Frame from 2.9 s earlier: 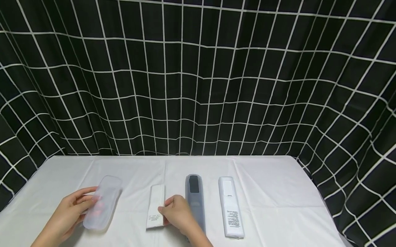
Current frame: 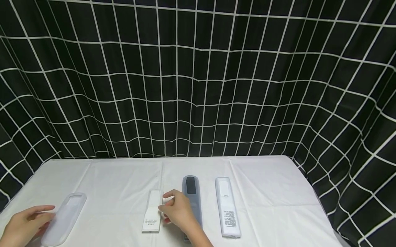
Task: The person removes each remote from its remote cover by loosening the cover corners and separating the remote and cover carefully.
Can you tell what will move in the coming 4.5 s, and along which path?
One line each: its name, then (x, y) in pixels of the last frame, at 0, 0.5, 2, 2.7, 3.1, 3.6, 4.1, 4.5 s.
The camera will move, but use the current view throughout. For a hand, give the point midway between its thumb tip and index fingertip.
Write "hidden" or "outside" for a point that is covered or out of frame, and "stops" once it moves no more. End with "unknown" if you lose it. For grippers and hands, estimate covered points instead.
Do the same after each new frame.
left hand: (74, 204) (91, 194) (144, 180) (156, 175) (166, 172) (175, 172) (184, 174) (189, 176)
right hand: (173, 196) (176, 192) (189, 180) (195, 176) (201, 173) (205, 171) (206, 172) (206, 175)

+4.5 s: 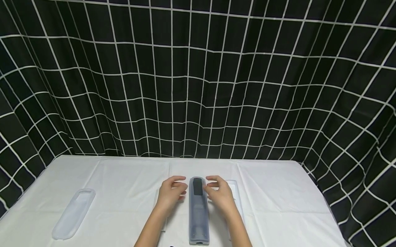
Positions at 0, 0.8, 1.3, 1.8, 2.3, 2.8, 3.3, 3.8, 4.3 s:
left hand: (196, 177) (201, 184) (202, 185) (202, 181) (202, 177) (203, 174) (203, 170) (204, 167) (204, 166)
right hand: (213, 176) (212, 181) (212, 184) (213, 181) (215, 175) (217, 171) stops

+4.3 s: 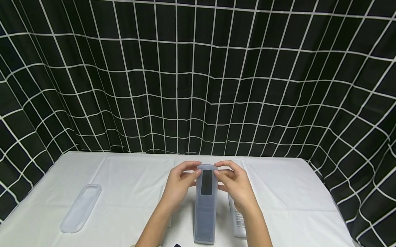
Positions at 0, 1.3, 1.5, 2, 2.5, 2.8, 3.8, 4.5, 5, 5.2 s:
black remote control: (205, 204) (205, 192) (205, 192) (205, 193) stops
long translucent silicone remote cover: (205, 205) (205, 194) (205, 194) (205, 196) (205, 198) stops

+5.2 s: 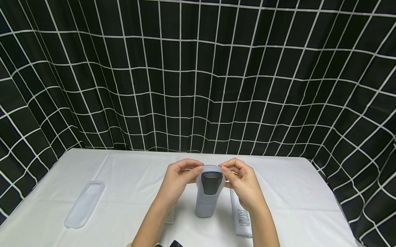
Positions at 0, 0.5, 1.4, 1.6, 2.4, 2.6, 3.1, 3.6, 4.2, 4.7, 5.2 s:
black remote control: (209, 193) (209, 193) (208, 191) (208, 191) (207, 191) (208, 191) (210, 188) (208, 188) (209, 183) (208, 180) (203, 179)
long translucent silicone remote cover: (207, 198) (207, 197) (207, 196) (207, 196) (207, 195) (207, 194) (209, 191) (206, 190) (206, 185) (205, 181) (200, 180)
left hand: (211, 163) (210, 163) (208, 161) (208, 161) (209, 161) (209, 161) (211, 161) (214, 167) (213, 172) (208, 172) (203, 172)
right hand: (227, 164) (227, 163) (227, 159) (226, 160) (219, 167) (220, 167) (225, 163) (230, 159) (236, 158) (238, 157) (234, 160)

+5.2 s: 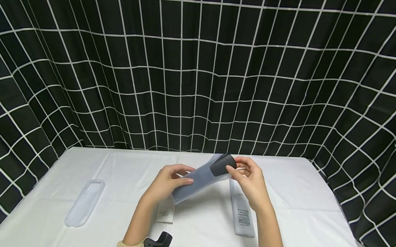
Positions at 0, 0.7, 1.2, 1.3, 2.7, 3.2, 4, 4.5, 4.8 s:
black remote control: (204, 178) (201, 185) (197, 182) (196, 181) (195, 181) (195, 182) (197, 181) stops
long translucent silicone remote cover: (200, 180) (197, 186) (194, 183) (193, 182) (191, 181) stops
left hand: (203, 172) (200, 175) (196, 173) (195, 174) (187, 176) (186, 177) stops
right hand: (235, 160) (229, 169) (227, 169) (227, 169) (227, 175) (230, 175) stops

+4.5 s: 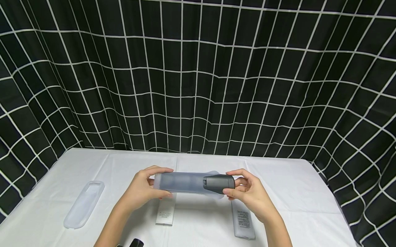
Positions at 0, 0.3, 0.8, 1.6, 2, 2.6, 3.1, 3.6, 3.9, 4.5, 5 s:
black remote control: (198, 183) (199, 182) (199, 182) (201, 183) (201, 183) (203, 183) (204, 183) (205, 183) (206, 183) stops
long translucent silicone remote cover: (189, 183) (189, 182) (188, 182) (187, 182) (186, 182) (184, 182) (183, 182) (182, 182) (181, 182) (180, 181) (178, 181)
left hand: (184, 177) (183, 178) (182, 177) (181, 177) (180, 177) (178, 177) (177, 176) (176, 176) (175, 176) stops
right hand: (231, 177) (232, 177) (233, 176) (235, 176) (235, 176) (236, 176) (237, 176) (238, 176) (238, 176) stops

